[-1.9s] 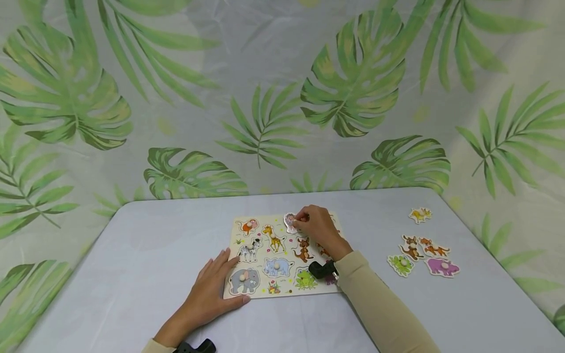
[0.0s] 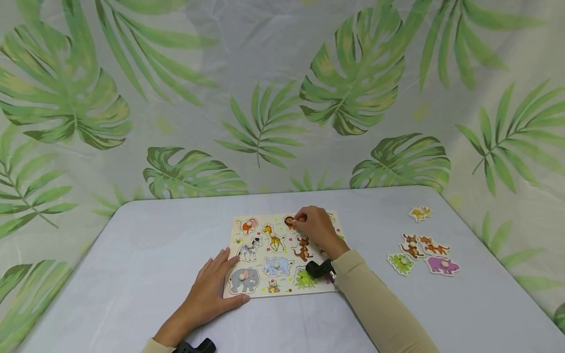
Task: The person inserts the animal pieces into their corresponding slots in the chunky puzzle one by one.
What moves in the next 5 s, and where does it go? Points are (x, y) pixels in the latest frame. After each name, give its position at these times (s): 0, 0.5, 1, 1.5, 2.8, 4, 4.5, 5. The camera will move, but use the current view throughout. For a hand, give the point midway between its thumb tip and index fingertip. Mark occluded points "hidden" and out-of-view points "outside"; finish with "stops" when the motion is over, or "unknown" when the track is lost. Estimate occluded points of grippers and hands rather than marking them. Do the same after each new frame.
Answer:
right hand: (297, 221) (297, 222) (297, 220) (297, 220) (338, 217) (376, 226) (384, 226) (394, 226)

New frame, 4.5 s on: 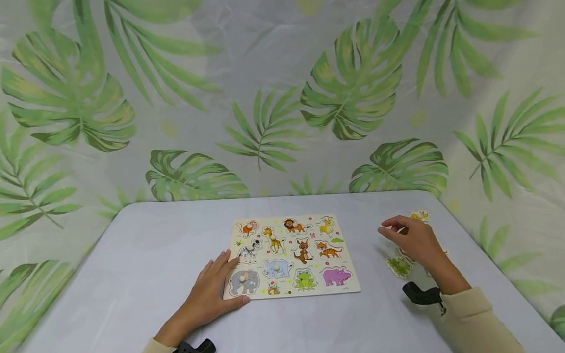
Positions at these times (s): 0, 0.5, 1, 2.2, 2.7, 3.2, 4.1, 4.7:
brown kangaroo puzzle piece: (409, 251) (409, 251) (409, 251) (409, 251) (409, 251) (409, 250) (404, 244) (395, 243)
right hand: (383, 229) (393, 230) (403, 235) (413, 247) (412, 248) (411, 249) (407, 243) (399, 239)

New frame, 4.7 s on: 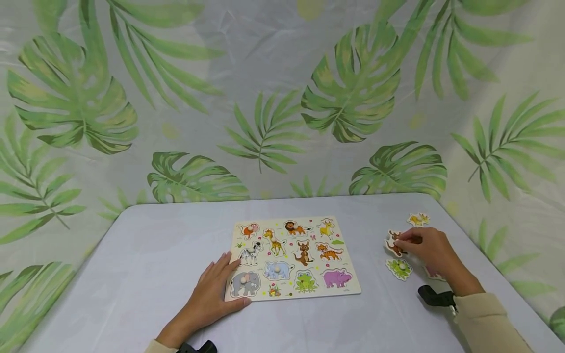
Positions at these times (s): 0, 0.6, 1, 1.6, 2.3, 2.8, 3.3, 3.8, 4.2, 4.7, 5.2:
brown kangaroo puzzle piece: (395, 244) (384, 246) (374, 246) (360, 240) (338, 238) (326, 233) (317, 230) (311, 238) (310, 246) (307, 248) (304, 250)
right hand: (399, 241) (387, 242) (378, 243) (363, 237) (342, 233) (329, 230) (321, 228) (316, 236) (316, 242) (311, 244) (308, 246)

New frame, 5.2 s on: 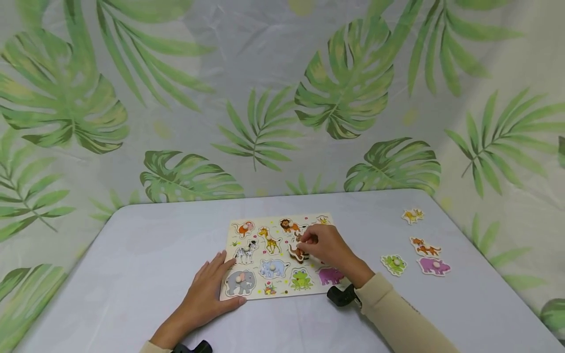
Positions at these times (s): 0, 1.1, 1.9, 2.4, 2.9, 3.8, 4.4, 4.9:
right hand: (303, 244) (303, 248) (302, 248) (302, 249) (303, 249) (315, 234) (337, 229) (351, 234)

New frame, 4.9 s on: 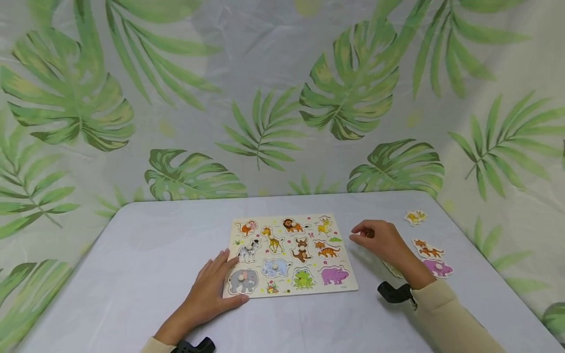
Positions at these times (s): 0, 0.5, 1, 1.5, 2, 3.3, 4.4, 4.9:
right hand: (354, 235) (367, 241) (376, 244) (388, 246) (397, 252) (400, 265) (401, 261) (400, 258)

